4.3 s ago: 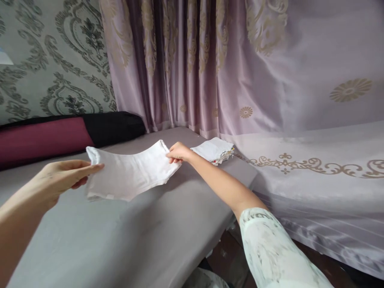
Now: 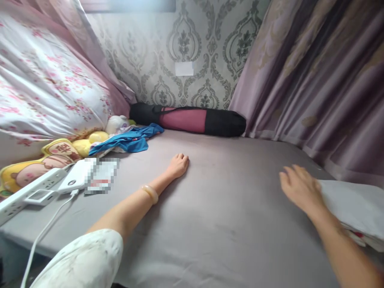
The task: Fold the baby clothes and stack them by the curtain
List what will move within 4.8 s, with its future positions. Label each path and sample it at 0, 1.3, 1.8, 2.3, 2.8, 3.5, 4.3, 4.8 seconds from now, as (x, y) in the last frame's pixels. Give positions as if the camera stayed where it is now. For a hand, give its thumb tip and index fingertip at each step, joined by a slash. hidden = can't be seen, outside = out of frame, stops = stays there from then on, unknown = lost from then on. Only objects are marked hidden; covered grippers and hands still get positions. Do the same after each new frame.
blue Pepsi T-shirt: (129, 140) (129, 140) (137, 137) (146, 134) (157, 130) (181, 155) (173, 155) (172, 153)
right hand: (280, 174)/(280, 167) (187, 175)/(191, 167) unknown

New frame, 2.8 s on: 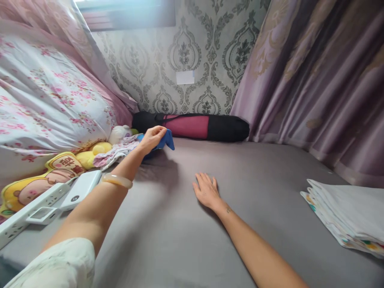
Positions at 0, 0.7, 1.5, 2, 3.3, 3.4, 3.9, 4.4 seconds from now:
blue Pepsi T-shirt: (161, 141) (186, 165) (178, 165) (177, 163) (222, 146) (225, 127) (211, 166) (222, 151)
left hand: (168, 129)/(167, 133) (193, 159)/(192, 161) (169, 181)/(169, 178) (168, 175)/(167, 175) (166, 81)/(172, 85) (158, 52)/(163, 48) (182, 94)/(185, 98) (173, 84)/(174, 75)
right hand: (195, 181)/(195, 173) (215, 163)/(212, 163) (217, 174)/(208, 171) (207, 176)/(207, 174) (300, 74)/(292, 81) (358, 24)/(338, 37) (268, 106)/(265, 111) (301, 93)/(288, 95)

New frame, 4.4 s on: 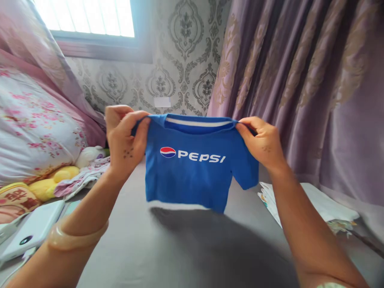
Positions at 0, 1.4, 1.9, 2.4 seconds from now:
blue Pepsi T-shirt: (190, 166) (186, 190) (183, 229) (182, 219)
left hand: (150, 120)/(151, 113) (149, 115)/(152, 115) (169, 172)/(169, 174) (169, 168)/(169, 170)
right hand: (232, 127)/(228, 126) (230, 125)/(229, 129) (205, 176)/(206, 176) (202, 171)/(203, 172)

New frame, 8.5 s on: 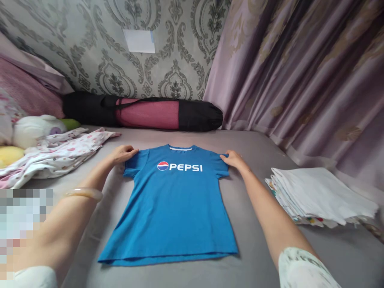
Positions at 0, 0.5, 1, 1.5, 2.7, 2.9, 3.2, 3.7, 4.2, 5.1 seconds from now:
right hand: (220, 156)/(224, 158) (221, 153)/(221, 158) (225, 158)/(227, 158) (200, 162)/(201, 154) (233, 252)/(223, 244) (234, 250)/(224, 249) (237, 245)/(228, 245) (241, 241)/(236, 240) (245, 250)/(232, 241) (245, 249)/(232, 243)

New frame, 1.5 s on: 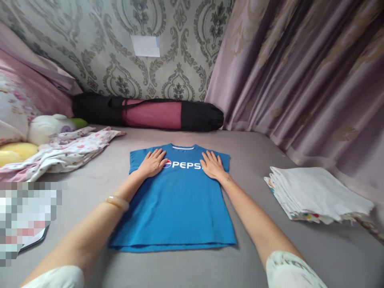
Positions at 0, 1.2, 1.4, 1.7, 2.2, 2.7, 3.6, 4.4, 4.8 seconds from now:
left hand: (167, 159)/(166, 152) (127, 249)/(128, 216) (121, 249)/(125, 217) (122, 241)/(126, 216) (118, 239)/(125, 216) (111, 244)/(121, 221) (107, 247)/(121, 232) (110, 251)/(116, 234) (162, 199)/(169, 188)
right hand: (201, 160)/(203, 152) (232, 241)/(223, 234) (233, 239)/(224, 238) (236, 235)/(227, 236) (240, 232)/(235, 231) (244, 240)/(231, 232) (243, 239)/(231, 234) (248, 254)/(234, 243) (186, 196)/(188, 182)

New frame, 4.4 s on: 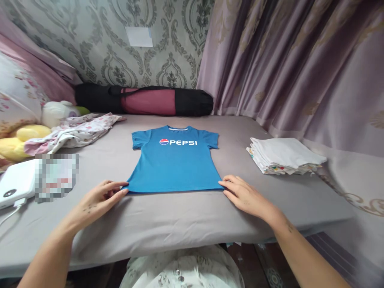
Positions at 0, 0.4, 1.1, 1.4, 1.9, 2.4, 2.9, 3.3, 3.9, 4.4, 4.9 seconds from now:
left hand: (126, 190)/(128, 185) (162, 161)/(168, 156) (157, 163)/(155, 154) (161, 171)/(161, 160) (186, 127)/(184, 130) (192, 125)/(188, 129) (191, 128)/(189, 129) (197, 126)/(195, 124) (217, 138)/(214, 136) (212, 131)/(210, 133) (190, 128)/(191, 128)
right hand: (227, 190)/(219, 186) (181, 158)/(183, 151) (198, 157)/(201, 148) (193, 169)/(195, 160) (193, 184)/(190, 173) unknown

